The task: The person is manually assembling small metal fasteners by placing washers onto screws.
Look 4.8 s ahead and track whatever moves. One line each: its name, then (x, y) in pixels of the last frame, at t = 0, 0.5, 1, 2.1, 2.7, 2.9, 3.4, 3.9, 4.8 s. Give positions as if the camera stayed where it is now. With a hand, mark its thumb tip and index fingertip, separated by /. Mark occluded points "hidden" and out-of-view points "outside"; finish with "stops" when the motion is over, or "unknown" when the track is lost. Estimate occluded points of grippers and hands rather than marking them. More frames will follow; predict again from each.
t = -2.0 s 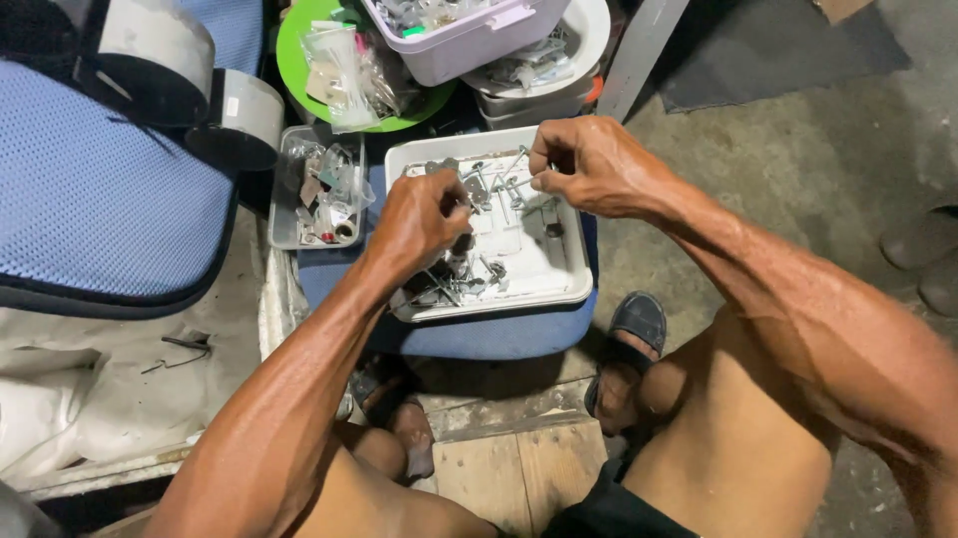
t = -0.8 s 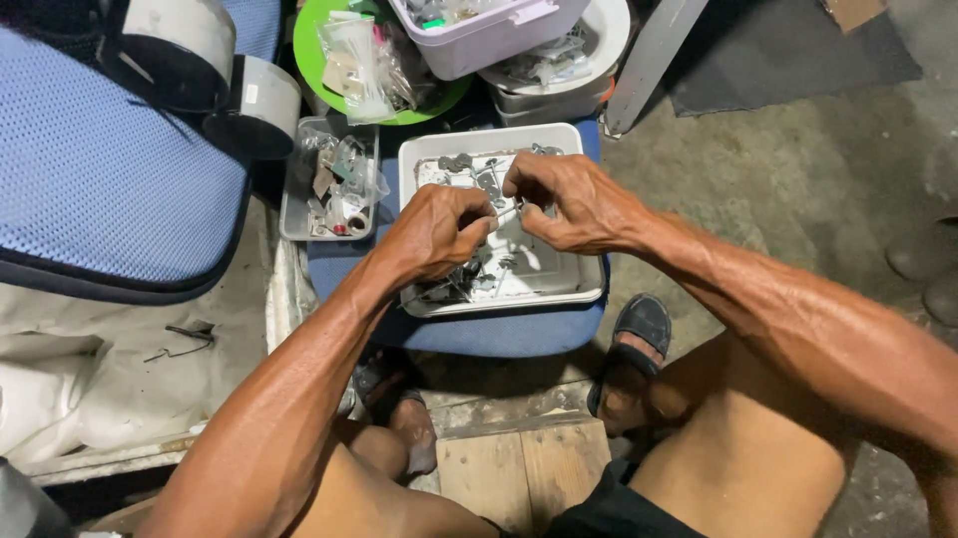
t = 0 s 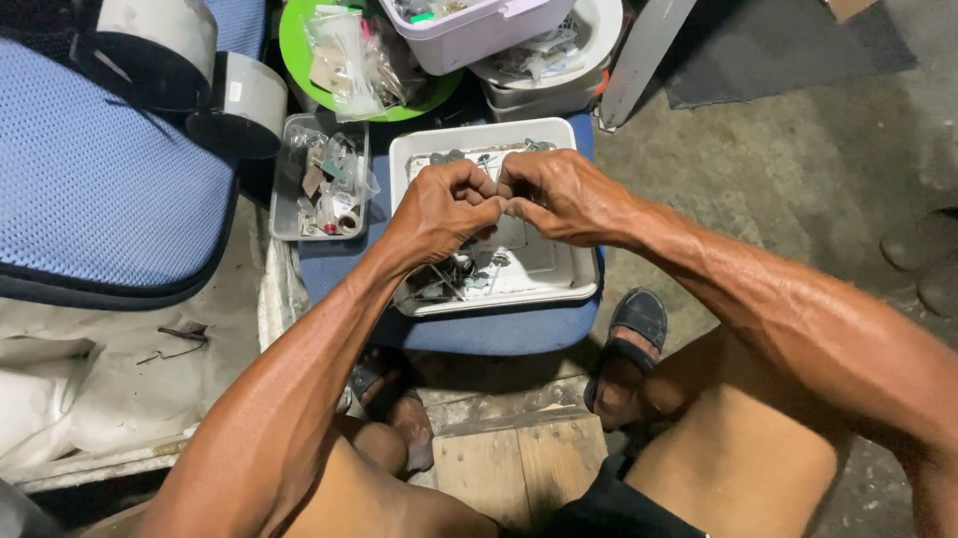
silver metal screw: hidden (498, 260) (511, 211) (508, 178) (533, 168) hidden hidden hidden hidden
silver metal screw: hidden hidden hidden hidden hidden hidden (474, 268) (504, 182) (497, 170)
left hand: (504, 206)/(496, 199) (465, 200)/(465, 187) (483, 226)/(487, 232) (497, 181)/(503, 179) (472, 185)/(479, 167) (457, 178)/(449, 127) (463, 214)/(460, 205) (472, 198)/(477, 197) (519, 205)/(503, 174)
right hand: (511, 204)/(513, 201) (525, 260)/(511, 256) (515, 216)/(516, 196) (519, 177)/(520, 175) (538, 180)/(547, 181) (547, 171)/(550, 149) (486, 274)/(487, 278) (509, 175)/(502, 176) (510, 164)/(513, 161)

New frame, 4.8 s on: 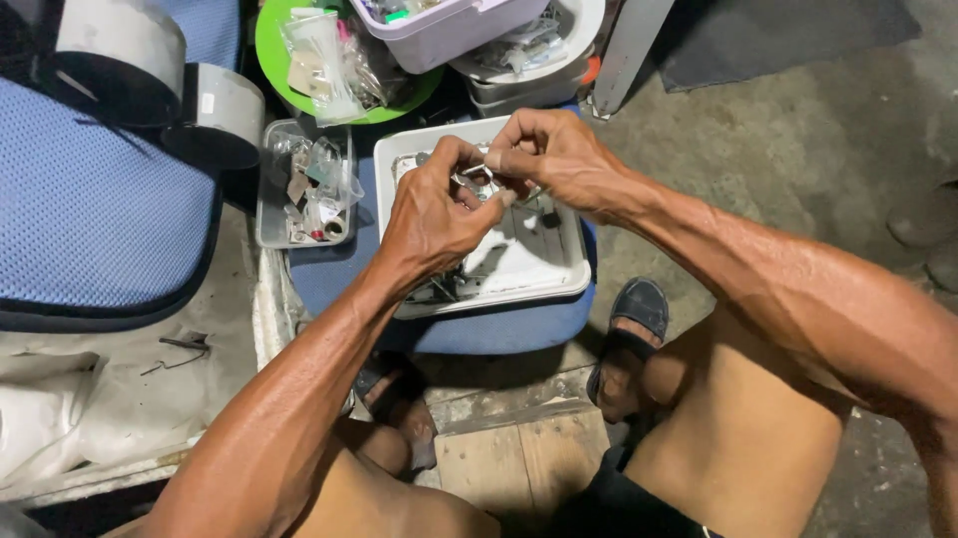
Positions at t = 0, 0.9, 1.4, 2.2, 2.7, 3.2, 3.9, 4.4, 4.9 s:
silver metal screw: (476, 170) (515, 149) hidden hidden hidden hidden hidden hidden hidden
silver metal screw: hidden hidden (459, 289) (472, 210) (481, 195) (488, 174) (484, 184) (502, 162) hidden
left hand: (501, 204)/(483, 174) (452, 257)/(447, 239) (462, 287)/(452, 279) (465, 210)/(462, 200) (475, 189)/(466, 186) (485, 167)/(483, 181) (483, 172)/(480, 189) (433, 202)/(434, 196) (439, 224)/(445, 225)
right hand: (487, 164)/(492, 160) (528, 177)/(528, 166) (509, 207)/(509, 205) (483, 203)/(487, 217) (490, 190)/(496, 206) (483, 194)/(471, 168) (480, 197)/(474, 177) (497, 167)/(504, 152) (485, 277)/(484, 275)

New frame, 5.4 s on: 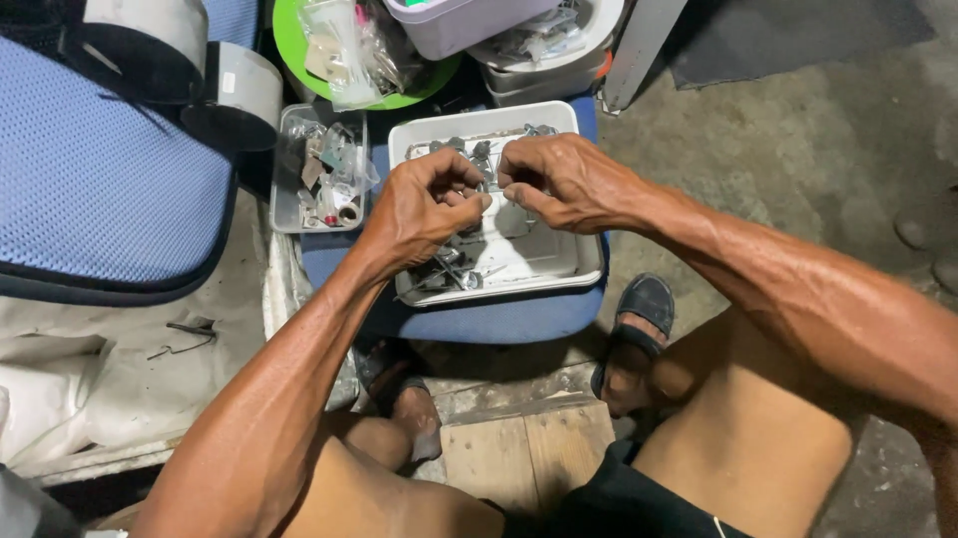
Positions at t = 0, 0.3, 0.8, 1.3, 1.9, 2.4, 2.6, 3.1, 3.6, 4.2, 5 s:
silver metal screw: (495, 190) (508, 178) (496, 166) (517, 150) hidden hidden hidden hidden hidden hidden hidden
silver metal screw: hidden hidden hidden hidden hidden (498, 170) (493, 160) (486, 154) (500, 168) (534, 144) hidden
left hand: (480, 202)/(479, 184) (503, 185)/(495, 181) (473, 167)/(462, 178) (496, 267)/(476, 260) (480, 272)/(472, 267) (481, 174)/(478, 171) (484, 157)/(475, 162) (464, 158)/(458, 164) (487, 166)/(481, 159) (474, 174)/(454, 133) (471, 222)/(472, 226)
right hand: (512, 190)/(516, 189) (511, 183)/(512, 169) (506, 168)/(512, 155) (514, 156)/(518, 145) (515, 188)/(513, 186) (500, 184)/(498, 162) (497, 170)/(506, 156) (471, 170)/(472, 150) (506, 170)/(494, 145) (540, 152)/(531, 131) (551, 206)/(552, 199)

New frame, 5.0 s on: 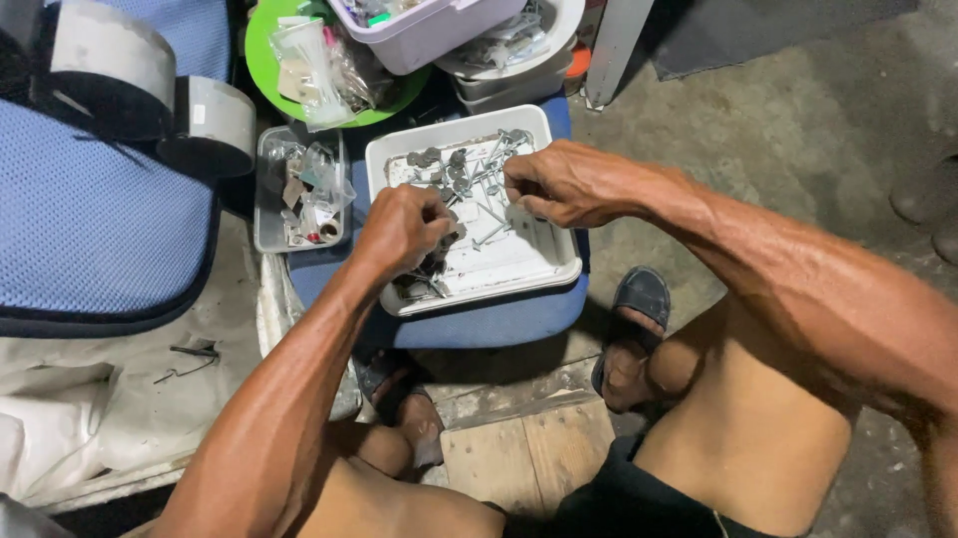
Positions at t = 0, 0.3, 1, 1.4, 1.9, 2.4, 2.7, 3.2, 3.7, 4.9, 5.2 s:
silver metal screw: hidden (489, 237) (478, 213) (482, 209) (526, 263) stops
silver metal screw: hidden hidden hidden hidden (490, 226) (473, 213) (474, 215) (477, 201) (495, 233) (507, 264) (507, 264)
gray round washer: hidden hidden (468, 202) (471, 204) (541, 271) stops
gray round washer: hidden hidden hidden hidden hidden (455, 206) (462, 208) (477, 201) (509, 227) (519, 275) (519, 275)
left hand: (449, 229)/(450, 233) (449, 202)/(450, 200) (464, 203)/(464, 197) (465, 204)/(471, 196) (459, 245)/(459, 240) (447, 206)/(447, 200) (451, 213)/(456, 208) (467, 202)/(474, 199) (475, 207)/(475, 208) (485, 204)/(481, 211) (491, 203)/(480, 208)
right hand: (523, 208)/(523, 202) (503, 220)/(507, 227) (492, 219)/(500, 223) (499, 213)/(512, 212) (517, 229)/(506, 234) (492, 219)/(496, 219) (490, 219)/(496, 218) (486, 203)/(486, 190) (517, 233)/(520, 227) (502, 160)/(497, 166) (498, 167)/(492, 176)

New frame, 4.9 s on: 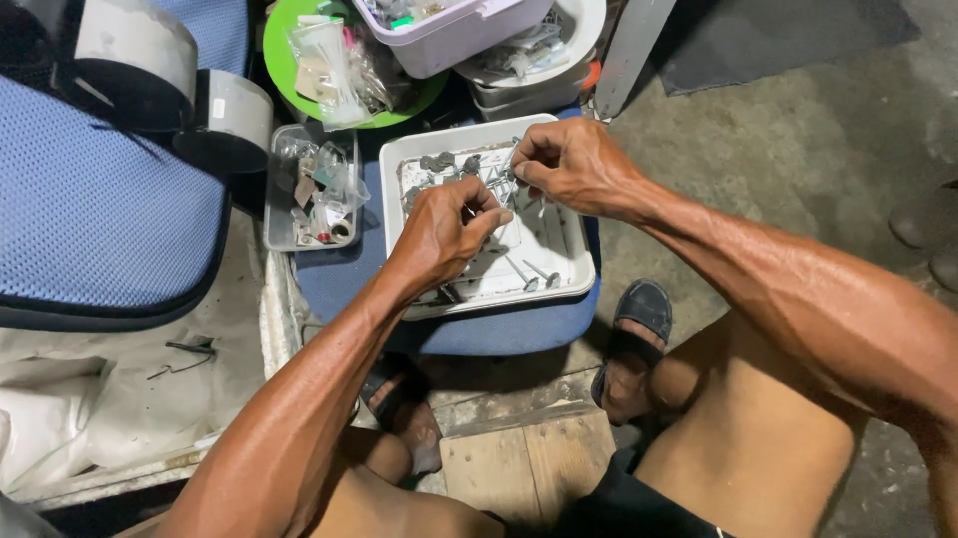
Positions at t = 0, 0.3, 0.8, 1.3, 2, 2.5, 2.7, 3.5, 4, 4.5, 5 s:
silver metal screw: (510, 167) (506, 184) (504, 199) hidden hidden hidden hidden hidden hidden hidden hidden
silver metal screw: hidden hidden hidden (534, 194) (490, 202) (496, 202) (489, 183) hidden hidden hidden hidden
left hand: (501, 211)/(497, 217) (507, 210)/(496, 214) (508, 186)/(492, 205) (459, 233)/(461, 226) (471, 198)/(474, 193) (488, 199)/(492, 194) (479, 186)/(483, 182) (440, 213)/(440, 216) (449, 204)/(458, 205) (450, 173)/(457, 174) (463, 178)/(466, 176)
right hand: (520, 168)/(515, 173) (516, 175)/(510, 183) (507, 209)/(499, 200) (559, 199)/(551, 199) (514, 207)/(522, 208) (504, 204)/(520, 208) (500, 197)/(493, 175) (520, 208)/(503, 202) (515, 168)/(509, 164) (513, 180)/(505, 184) (507, 167)/(499, 168)

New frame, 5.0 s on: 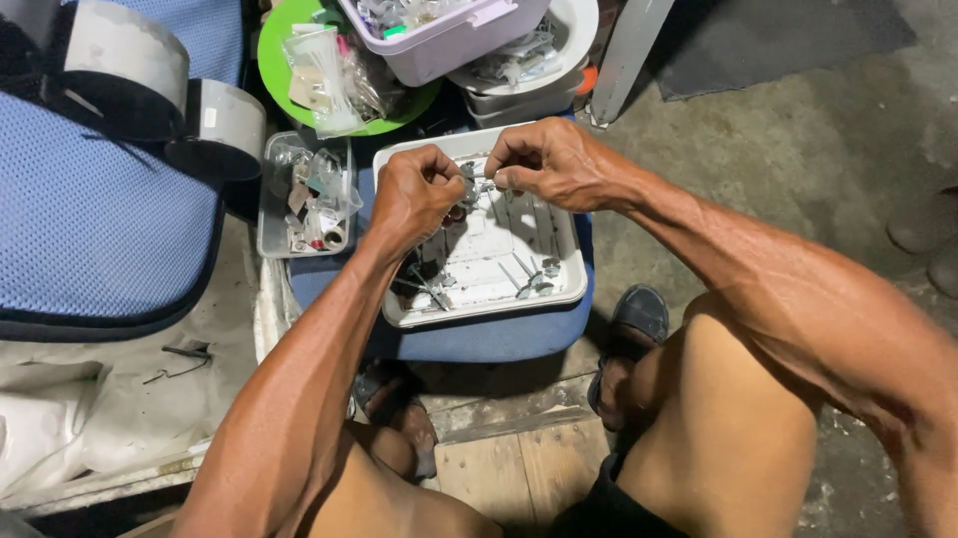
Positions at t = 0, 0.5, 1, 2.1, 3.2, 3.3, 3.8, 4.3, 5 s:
silver metal screw: (481, 181) (481, 187) (531, 223) hidden hidden hidden hidden hidden hidden
silver metal screw: hidden hidden hidden (502, 180) (476, 198) (479, 192) (516, 224) hidden hidden
left hand: (455, 184)/(458, 183) (461, 184)/(465, 184) (458, 242)/(453, 243) (463, 219)/(455, 207) (469, 188)/(470, 193) (465, 187)/(467, 190) (463, 162)/(468, 165) (457, 200)/(459, 198) (473, 165)/(479, 166)
right hand: (498, 174)/(489, 176) (493, 185)/(486, 187) (541, 217)/(548, 213) (511, 177)/(504, 178) (494, 191)/(483, 192) (494, 195)/(482, 187) (516, 221)/(517, 214) (509, 206)/(495, 209) (504, 179)/(510, 181)

